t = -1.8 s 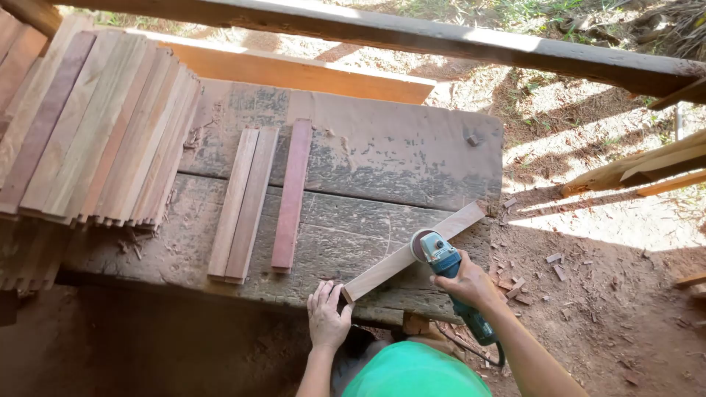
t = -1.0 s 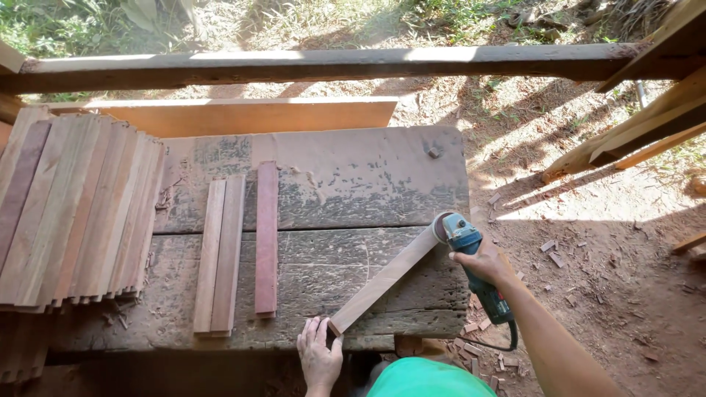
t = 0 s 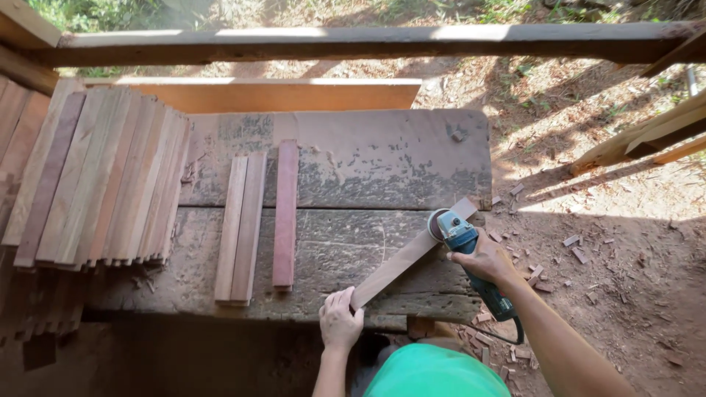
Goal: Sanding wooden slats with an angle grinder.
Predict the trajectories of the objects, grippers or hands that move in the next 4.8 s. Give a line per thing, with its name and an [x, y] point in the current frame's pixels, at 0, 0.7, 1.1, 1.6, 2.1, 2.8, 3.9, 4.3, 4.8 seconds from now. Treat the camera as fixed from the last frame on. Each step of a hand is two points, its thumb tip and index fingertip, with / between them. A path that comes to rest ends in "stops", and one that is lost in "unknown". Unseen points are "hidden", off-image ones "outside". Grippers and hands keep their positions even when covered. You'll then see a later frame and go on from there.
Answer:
teal angle grinder: [467, 249] [423, 288] [407, 304] [457, 266] [444, 275] [395, 309] [453, 262] [470, 250] [494, 244]
pale wooden slat: [410, 254] [415, 250] [402, 262] [399, 266] [399, 266] [402, 262] [400, 263] [399, 263] [405, 257]
left hand: [360, 311]/[351, 288] [359, 315]/[352, 290] [345, 327]/[338, 305] [345, 325]/[339, 302] [347, 320]/[342, 298] [347, 323]/[342, 298] [357, 314]/[350, 289] stops
right hand: [455, 257]/[472, 234] [408, 302]/[420, 273] [401, 320]/[410, 283] [441, 275]/[459, 247] [427, 284]/[449, 257] [381, 322]/[394, 291] [440, 274]/[458, 246] [456, 258]/[472, 233] [473, 249]/[495, 231]

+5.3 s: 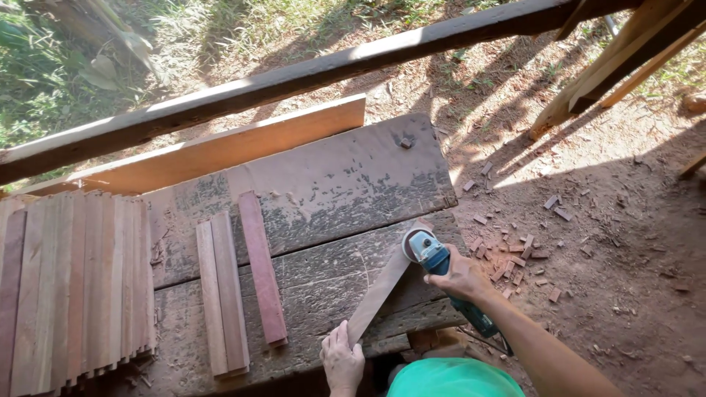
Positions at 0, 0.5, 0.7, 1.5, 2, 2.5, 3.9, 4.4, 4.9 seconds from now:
teal angle grinder: [442, 268] [419, 298] [407, 313] [480, 238] [450, 267] [413, 310] [433, 287] [474, 238] [519, 298]
pale wooden slat: [386, 282] [383, 287] [389, 276] [380, 292] [397, 274] [395, 275] [397, 279] [398, 273] [388, 286]
left hand: [357, 347]/[344, 323] [355, 347]/[344, 323] [358, 349]/[336, 325] [343, 366]/[327, 347] [357, 349]/[341, 334] [357, 353]/[340, 338] [363, 353]/[347, 336] [371, 352]/[341, 334] [354, 357]/[335, 338]
right hand: [429, 278]/[441, 249] [414, 312]/[419, 278] [405, 328]/[404, 293] [462, 245]/[479, 224] [435, 278]/[443, 252] [402, 328]/[407, 293] [412, 309]/[424, 280] [448, 249]/[473, 230] [508, 301]/[521, 297]

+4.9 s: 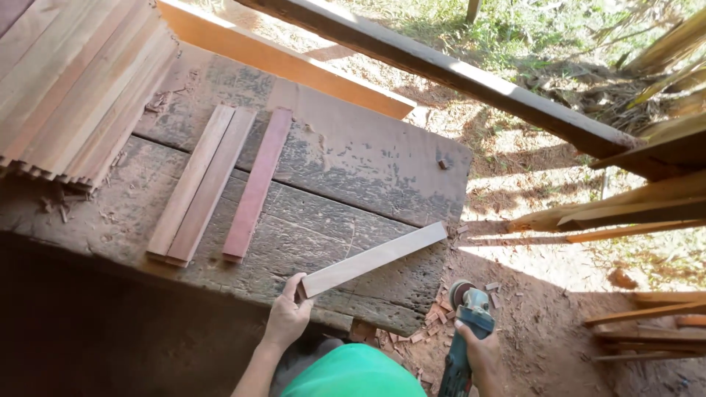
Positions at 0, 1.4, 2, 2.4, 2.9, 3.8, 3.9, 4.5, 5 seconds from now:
teal angle grinder: [470, 330] [444, 317] [367, 312] [337, 313] [371, 301] [471, 278] [462, 286] [344, 315] [325, 318]
pale wooden slat: [374, 259] [347, 261] [356, 261] [351, 266] [356, 260] [341, 258] [342, 257] [345, 258] [340, 262]
left hand: [311, 301]/[303, 275] [268, 295]/[285, 302] [285, 299]/[279, 273] [285, 302]/[280, 279] [283, 302]/[277, 275] [271, 295]/[268, 279] [271, 292]/[259, 271] [257, 279]/[267, 285] [256, 281]/[260, 292]
right hand: [461, 327]/[469, 331] [426, 318]/[445, 305] [347, 336]/[356, 295] [318, 337]/[326, 289] [353, 318]/[362, 281] [457, 278]/[469, 267] [445, 286]/[458, 272] [332, 338]/[338, 294] [315, 341]/[318, 296]

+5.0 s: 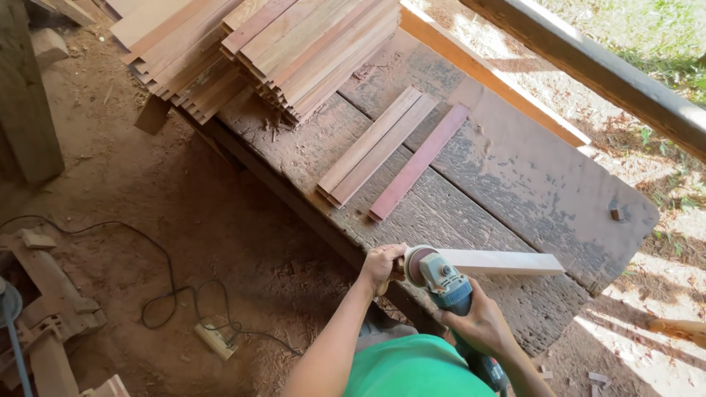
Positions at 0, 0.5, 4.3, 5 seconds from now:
teal angle grinder: [457, 303] [521, 312] hidden hidden
pale wooden slat: [480, 262] [478, 259] [397, 148] [390, 155]
left hand: [401, 244]/[403, 255] [398, 246]/[403, 253] [382, 184]/[367, 161] [404, 209]/[394, 192]
right hand: [443, 317]/[454, 282] [506, 317]/[518, 291] unknown

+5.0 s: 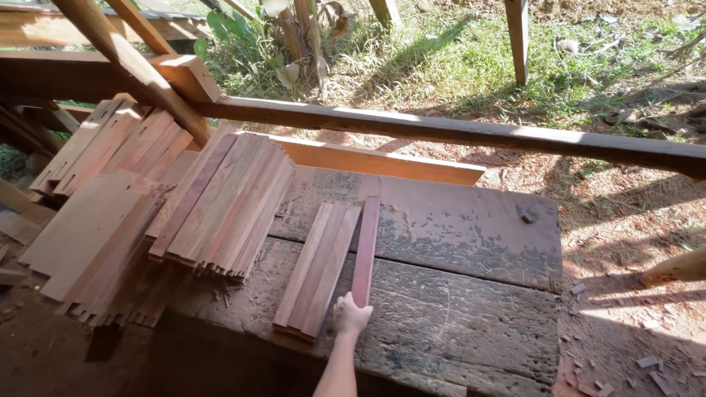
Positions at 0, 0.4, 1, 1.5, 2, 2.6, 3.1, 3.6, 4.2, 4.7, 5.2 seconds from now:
teal angle grinder: hidden outside outside [588, 340] [566, 342] [523, 357] [472, 378] [548, 347] [619, 337] [588, 338] [538, 353]
reddish-purple wooden slat: [365, 251] [478, 331] [485, 325] [473, 330] [471, 330] [474, 331] [479, 328] stops
left hand: [367, 308]/[353, 298] [424, 372]/[422, 345] [424, 353]/[422, 341] [411, 368]/[407, 344] [410, 365]/[416, 347] [413, 366]/[416, 352] [406, 369]/[413, 350] [408, 368]/[414, 348] [411, 366]/[415, 347] [417, 370]/[411, 351] [417, 372]/[411, 354]

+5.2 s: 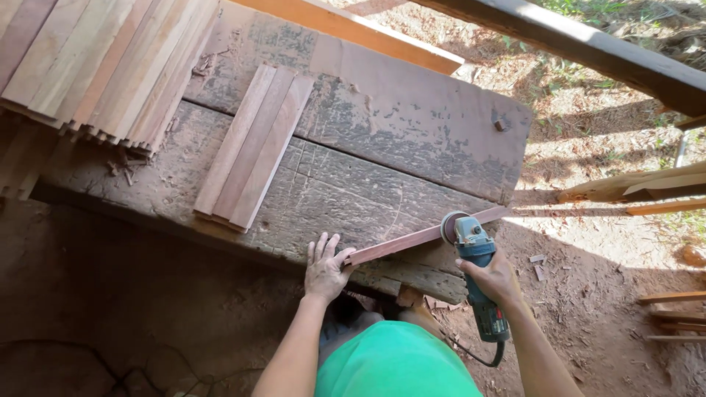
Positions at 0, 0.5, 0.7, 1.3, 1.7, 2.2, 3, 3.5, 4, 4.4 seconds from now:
teal angle grinder: [479, 261] [420, 278] [400, 284] [375, 291] [416, 279] [475, 263] [517, 251] [484, 254] [443, 274] [489, 258]
left hand: [356, 267]/[352, 251] [355, 268]/[351, 252] [354, 268]/[350, 253] [350, 267]/[349, 253] [353, 267]/[350, 253] [356, 266]/[352, 250] [384, 257]/[380, 236] [382, 255]/[380, 243] [372, 261]/[376, 245] [372, 262]/[374, 247]
right hand: [449, 265]/[473, 252] [395, 286]/[421, 259] [375, 293]/[402, 264] [351, 304]/[375, 269] [391, 286]/[414, 259] [446, 268]/[469, 252] [489, 250]/[508, 243] [460, 256]/[480, 242] [438, 286]/[451, 254] [474, 262]/[494, 244]

